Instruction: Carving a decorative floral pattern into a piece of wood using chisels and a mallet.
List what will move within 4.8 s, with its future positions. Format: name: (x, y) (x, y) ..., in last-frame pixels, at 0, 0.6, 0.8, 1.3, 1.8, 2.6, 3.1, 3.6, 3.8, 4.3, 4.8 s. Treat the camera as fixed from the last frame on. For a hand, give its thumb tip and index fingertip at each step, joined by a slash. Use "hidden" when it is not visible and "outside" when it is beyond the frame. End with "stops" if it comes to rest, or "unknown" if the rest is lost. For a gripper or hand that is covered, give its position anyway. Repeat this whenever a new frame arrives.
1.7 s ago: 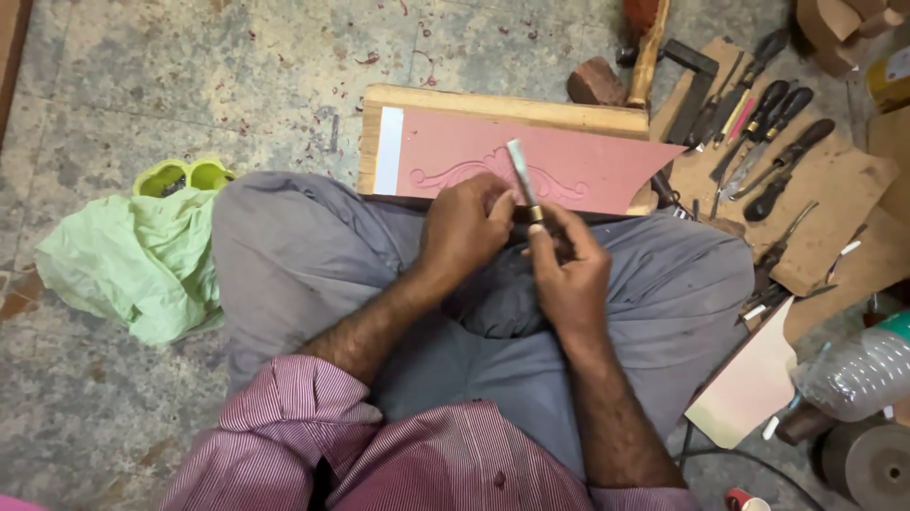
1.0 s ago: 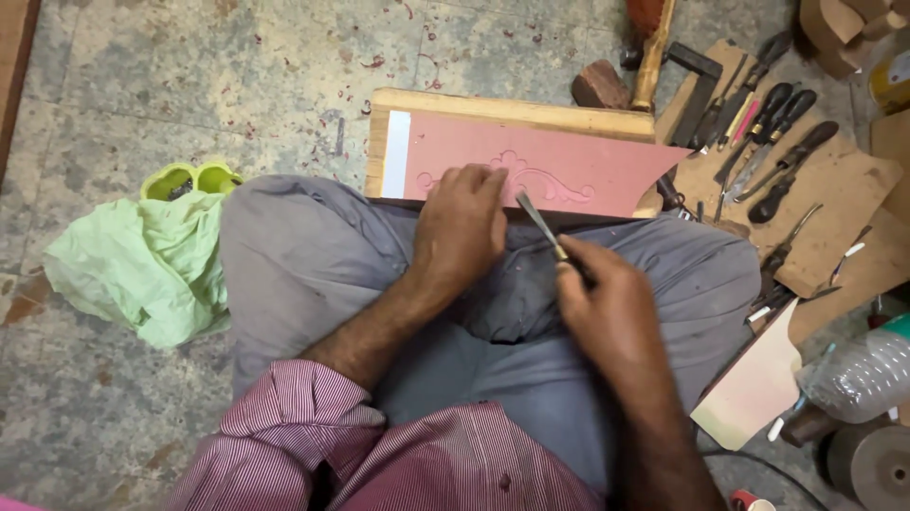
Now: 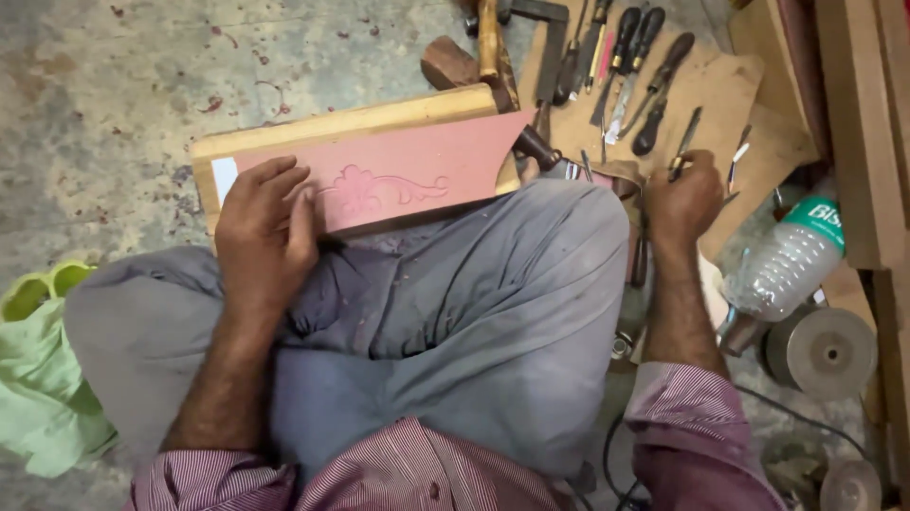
flat chisel with dark handle and brass ferrule: (678, 163) (691, 191) stops
thin metal carving chisel: hidden hidden hidden hidden (385, 217) (313, 133) (371, 132) (378, 139) stops
dark wooden mallet: (451, 65) (451, 65) (451, 65) (451, 65) (451, 65) (464, 72) (635, 144) (557, 116) (498, 94) (460, 72) (446, 85)
left hand: (305, 193)/(303, 171) (299, 195)/(300, 178) (291, 196)/(292, 178) (405, 225)/(415, 200) (374, 237)/(368, 224) (323, 146)/(323, 119) (367, 149)/(384, 134) (368, 159)/(393, 146) (369, 155)/(393, 140) (365, 156)/(387, 148) (370, 160)/(386, 159)
right hand: (665, 169)/(681, 160) (644, 151)/(650, 140) (599, 155)/(614, 150) (529, 192)/(530, 180) (579, 52)/(576, 53) (543, 144)/(546, 125) (680, 222)/(680, 224) unknown

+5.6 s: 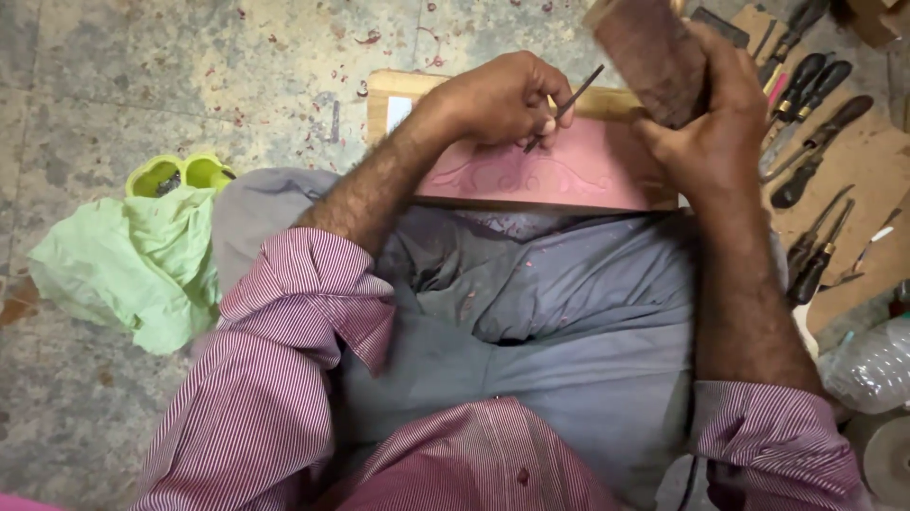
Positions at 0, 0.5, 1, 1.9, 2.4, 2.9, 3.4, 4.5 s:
thin metal carving chisel: (563, 109) (559, 107) (558, 105) (547, 107) (543, 112) (543, 116) (540, 179) (523, 140)
dark wooden mallet: (658, 64) (662, 56) (649, 59) (640, 57) (642, 52) (630, 59) (695, 61) (693, 65)
left hand: (552, 132)/(561, 129) (547, 127)/(556, 125) (538, 120)/(552, 126) (539, 128)/(545, 127) (538, 128)/(545, 124) (536, 133)/(539, 130) (524, 193)/(515, 182) (520, 157)/(526, 160)
right hand: (646, 122)/(691, 38) (641, 115)/(681, 32) (643, 109)/(680, 21) (621, 118)/(661, 32) (621, 117)/(651, 35) (618, 115)/(645, 35) (652, 127)/(690, 59) (661, 128)/(704, 66)

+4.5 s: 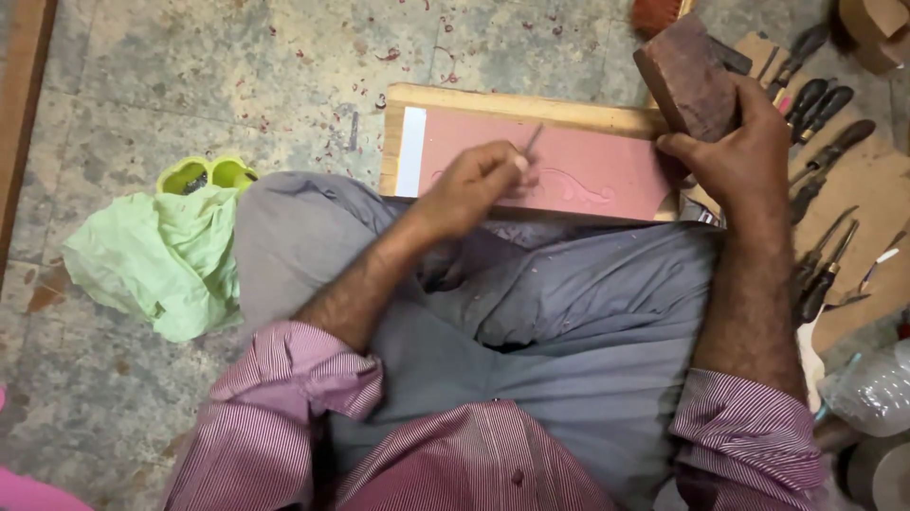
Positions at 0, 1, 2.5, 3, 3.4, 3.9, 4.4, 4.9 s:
thin metal carving chisel: (526, 150) (543, 201) (564, 120) (564, 125) (565, 130) (563, 128) (555, 129) (555, 129)
dark wooden mallet: (692, 85) (689, 87) (727, 133) (679, 165) (659, 134) (655, 128) (665, 110) (670, 105)
left hand: (522, 167)/(528, 171) (522, 218)/(522, 203) (551, 137)/(574, 129) (551, 141)/(569, 135) (543, 140)/(563, 143) (540, 124)/(560, 135) (532, 129)/(551, 142) (538, 129)/(548, 142)
right hand: (665, 145)/(711, 85) (662, 146)/(710, 88) (679, 194)/(746, 130) (628, 217)/(700, 156) (623, 191)/(713, 118) (638, 188)/(710, 102) (637, 182)/(702, 96) (635, 173)/(700, 91)

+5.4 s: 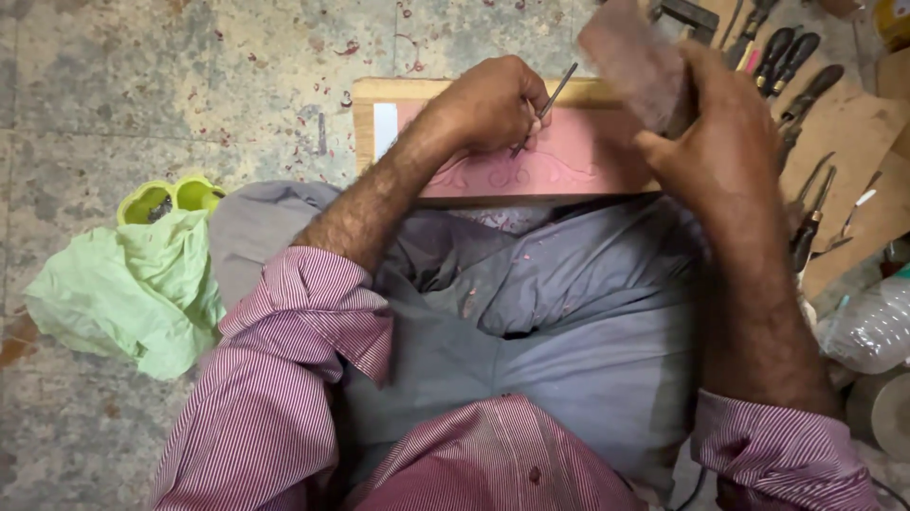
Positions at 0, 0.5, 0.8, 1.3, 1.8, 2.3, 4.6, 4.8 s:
thin metal carving chisel: (545, 111) (486, 105) (432, 87) (454, 125) (457, 122) (464, 122) (483, 122) (484, 123)
dark wooden mallet: (643, 71) (650, 49) (650, 54) (594, 41) (523, 39) (486, 33) (499, 38) (497, 40)
left hand: (523, 120)/(532, 131) (485, 96)/(495, 92) (441, 100)/(449, 84) (468, 126)/(450, 113) (471, 126)/(455, 112) (478, 124)/(465, 116) (488, 126)/(482, 120) (488, 126)/(486, 118)
right hand: (635, 139)/(683, 55) (632, 121)/(681, 33) (635, 116)/(687, 36) (614, 98)/(641, 1) (570, 75)/outside (545, 67)/outside (546, 42)/(527, 17) (545, 44)/(522, 14)

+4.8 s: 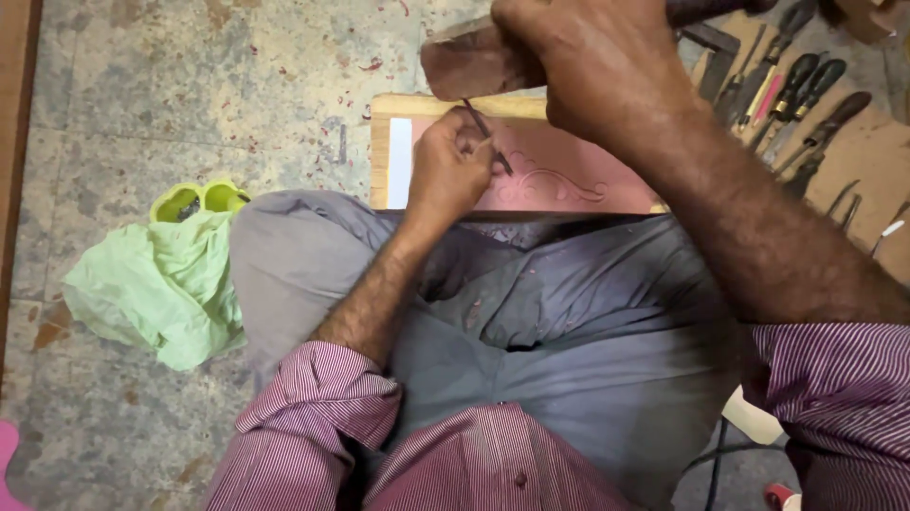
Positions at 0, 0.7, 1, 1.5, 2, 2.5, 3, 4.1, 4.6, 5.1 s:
thin metal carving chisel: (488, 136) (495, 141) (503, 109) (529, 116) (542, 119) (533, 114) (518, 153) (498, 120) (500, 122) (505, 126)
dark wooden mallet: (495, 58) (514, 59) (575, 30) (639, 59) (634, 55) (620, 60) (605, 76) (580, 32) (552, 33) (553, 42)
left hand: (491, 139)/(490, 132) (494, 147)/(495, 139) (509, 126)/(511, 108) (531, 138)/(544, 116) (527, 139)/(537, 129) (517, 133)/(529, 131) (513, 152)/(521, 150) (507, 141)/(505, 131) (507, 140)/(509, 138) (508, 141)/(513, 146)
right hand: (543, 62)/(519, 33) (566, 68)/(535, 31) (608, 87)/(600, 4) (648, 123)/(679, 40) (640, 120)/(671, 35) (636, 122)/(664, 36) (619, 135)/(639, 47) (599, 74)/outside (600, 66)/(587, 8) (598, 73)/outside

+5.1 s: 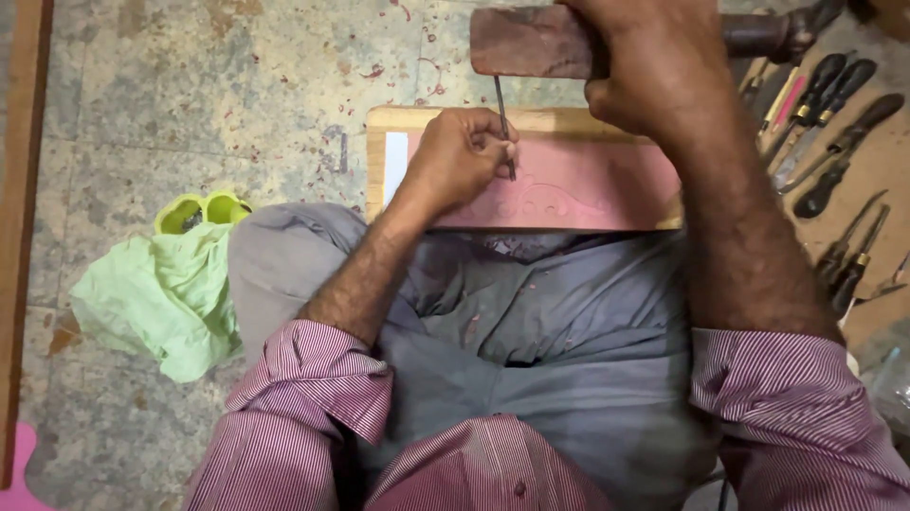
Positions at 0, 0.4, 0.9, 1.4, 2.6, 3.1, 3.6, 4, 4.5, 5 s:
thin metal carving chisel: (505, 126) (513, 136) (521, 117) (531, 123) (536, 125) (536, 119) (535, 122) (497, 151) (484, 124) (490, 127)
dark wooden mallet: (552, 43) (563, 52) (631, 59) (633, 55) (625, 58) (620, 63) (612, 72) (621, 71) (622, 72) (596, 45)
left hand: (508, 141)/(513, 147) (513, 151)/(514, 153) (520, 143)/(529, 130) (519, 148)/(533, 137) (520, 139)/(533, 142) (515, 138)/(531, 138) (522, 145)/(530, 142) (495, 157)/(505, 153) (497, 142)/(494, 134) (500, 144)/(499, 140)
right hand: (597, 73)/outside (607, 84)/(584, 17) (639, 126)/(672, 39) (635, 119)/(674, 26) (629, 118)/(661, 28) (635, 131)/(655, 42) (621, 127)/(649, 39) (618, 134)/(650, 51) (612, 136)/(650, 51) (604, 104)/(630, 16)

